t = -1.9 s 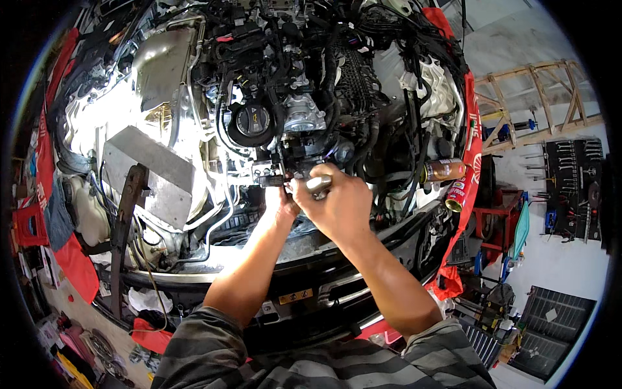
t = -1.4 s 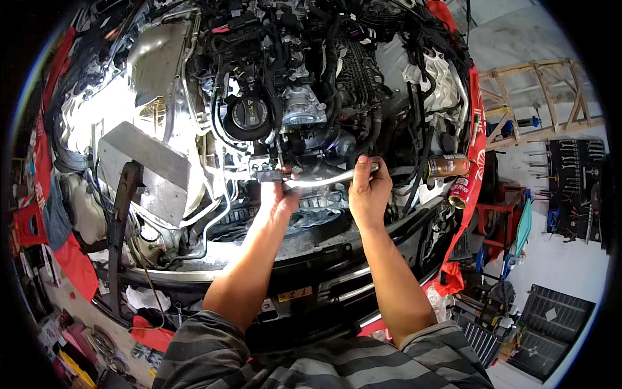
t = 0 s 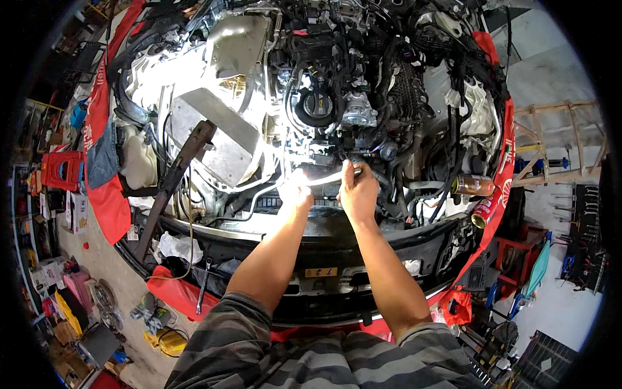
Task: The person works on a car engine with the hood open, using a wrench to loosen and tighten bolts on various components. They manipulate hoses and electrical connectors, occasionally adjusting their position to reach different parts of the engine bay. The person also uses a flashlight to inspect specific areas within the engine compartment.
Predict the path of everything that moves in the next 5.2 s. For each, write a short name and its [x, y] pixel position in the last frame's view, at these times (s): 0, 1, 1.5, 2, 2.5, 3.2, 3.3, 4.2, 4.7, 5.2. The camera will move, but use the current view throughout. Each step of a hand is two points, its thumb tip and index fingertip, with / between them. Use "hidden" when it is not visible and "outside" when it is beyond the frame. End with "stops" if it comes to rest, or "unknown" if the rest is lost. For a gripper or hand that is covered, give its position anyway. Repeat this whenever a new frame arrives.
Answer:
chrome ratchet wrench with socket extension: [328, 179] [326, 181] [303, 186] [300, 184] [312, 179] [338, 174] [340, 178] [320, 176] [333, 178] [323, 174]
left hand: [288, 173]/[289, 174] [281, 162]/[287, 162] [276, 162]/[284, 163] [284, 164]/[288, 165] [306, 165]/[303, 163] [296, 158]/[297, 156] [299, 155]/[301, 151] [292, 157]/[294, 154] [288, 160]/[291, 158] [296, 155]/[298, 156]
right hand: [344, 164]/[348, 175] [335, 178]/[340, 173] [307, 184]/[313, 177] [309, 180]/[312, 179] [327, 169]/[328, 172] [360, 167]/[358, 171] [371, 172]/[368, 177] [325, 173]/[339, 176] [355, 175]/[359, 178] [323, 175]/[336, 173]

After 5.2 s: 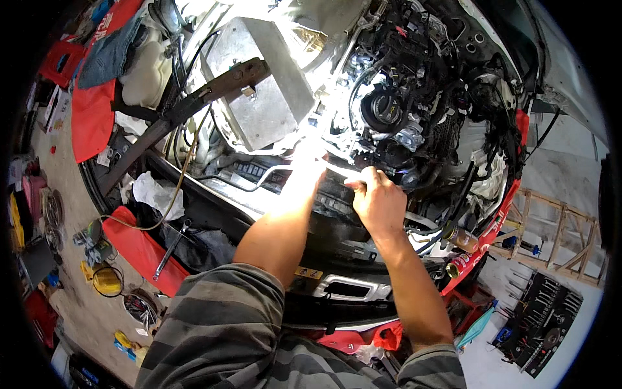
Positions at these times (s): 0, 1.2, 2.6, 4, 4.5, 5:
chrome ratchet wrench with socket extension: [341, 171] [342, 192] [358, 208] [358, 188] [316, 180] [324, 189]
left hand: [314, 138]/[316, 140] [305, 175]/[304, 173] [321, 161]/[314, 137] [351, 152]/[346, 157] [313, 132]/[305, 145] [312, 164]/[312, 162]
right hand: [351, 177]/[364, 180] [369, 219]/[378, 209] [377, 218]/[384, 214] [399, 226]/[397, 203] [315, 165]/[326, 144] [311, 156]/[317, 137]

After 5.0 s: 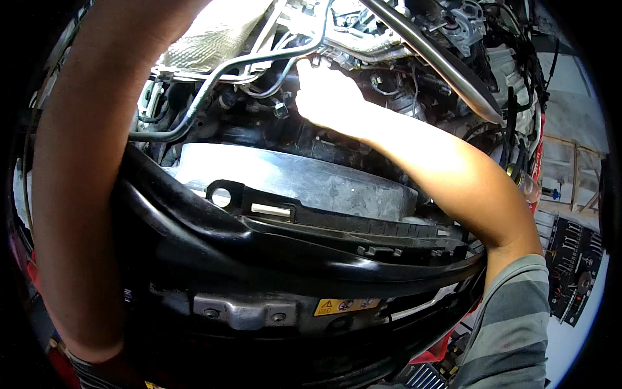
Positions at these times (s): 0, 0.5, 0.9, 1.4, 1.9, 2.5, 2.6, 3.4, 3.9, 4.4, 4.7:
chrome ratchet wrench with socket extension: [413, 37] [379, 12] outside outside outside outside outside outside outside outside outside
black electrical connector with wires: [281, 110] [279, 110] [277, 110] [313, 107] [310, 86] [283, 112] [283, 112] [274, 101] [286, 98] [307, 86] [314, 61]
right hand: [305, 94]/[308, 66] [292, 113]/[295, 93] [274, 133]/[276, 96] [318, 121]/[313, 95] [322, 86]/[319, 93] [309, 121]/[310, 106] [300, 123]/[302, 101] [263, 106]/[270, 114] [279, 103]/[283, 111] [309, 113]/[316, 101] [318, 94]/[320, 98]

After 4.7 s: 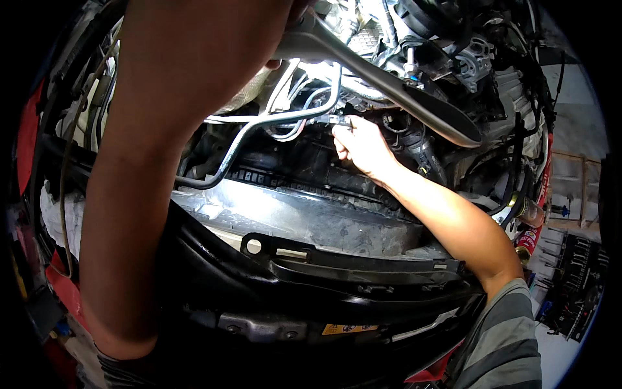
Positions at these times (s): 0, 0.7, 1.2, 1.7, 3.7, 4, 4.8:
chrome ratchet wrench with socket extension: [374, 76] [377, 81] [377, 77] [347, 135] hidden [267, 57] [462, 293]
black electrical connector with wires: [335, 121] [344, 118] [332, 127] [301, 163] [378, 124] [375, 120] hidden
right hand: [338, 132]/[340, 135] [337, 121]/[347, 125] [332, 119]/[341, 121] [335, 120]/[333, 121] [317, 100]/[314, 105] [309, 110]/[312, 115] [464, 303]/[468, 262]

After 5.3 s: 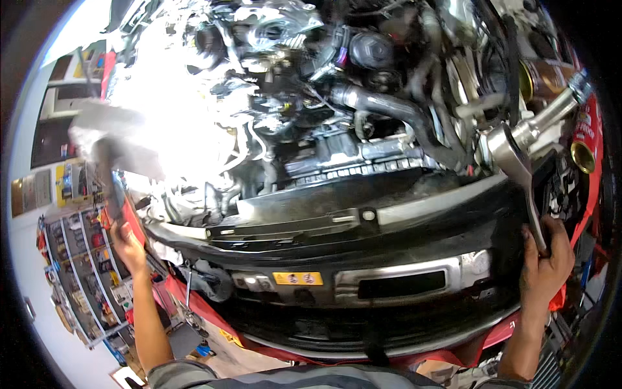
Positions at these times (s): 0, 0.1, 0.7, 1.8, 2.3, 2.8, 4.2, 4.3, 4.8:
chrome ratchet wrench with socket extension: [526, 187] [529, 207] [533, 212] [544, 216] [212, 334] [193, 325] hidden hidden hidden
metal work lamp on a curved rusty arm: [109, 152] [75, 173] [158, 197] [144, 145] [185, 151] stops
left hand: [124, 225]/[123, 222] [114, 234]/[109, 228] [130, 252]/[119, 238] [144, 247]/[136, 242] [190, 311]/[201, 294] [191, 331]/[190, 321] [186, 329]/[186, 316] [188, 331]/[186, 319] unknown
right hand: [528, 232]/[543, 219] [526, 246]/[542, 234] [529, 248]/[537, 241] [537, 258]/[545, 249] [269, 300]/[276, 276] [296, 127]/[299, 128] [309, 119]/[306, 117] [307, 118]/[305, 116] [304, 117]/[300, 116]

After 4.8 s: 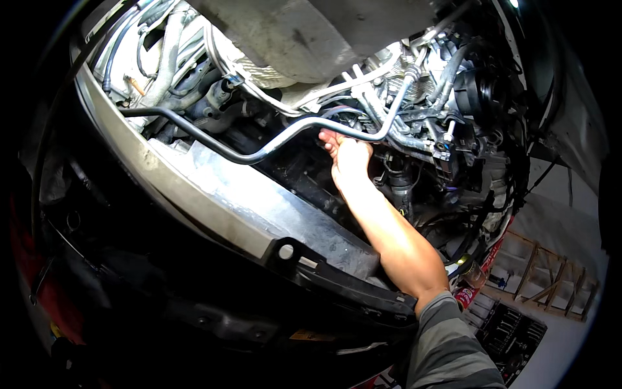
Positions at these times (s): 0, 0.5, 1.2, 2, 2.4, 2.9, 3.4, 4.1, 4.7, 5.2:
chrome ratchet wrench with socket extension: hidden hidden hidden hidden outside [399, 335] [427, 237] [410, 220] [412, 207] [392, 201]
right hand: [337, 131]/[334, 126] [333, 140]/[332, 134] [344, 144]/[339, 137] [362, 127]/[358, 147] [395, 189]/[395, 197] [396, 350]/[409, 346] [427, 272]/[432, 271] [422, 251]/[426, 247] [445, 241]/[447, 244] [401, 226]/[396, 222]

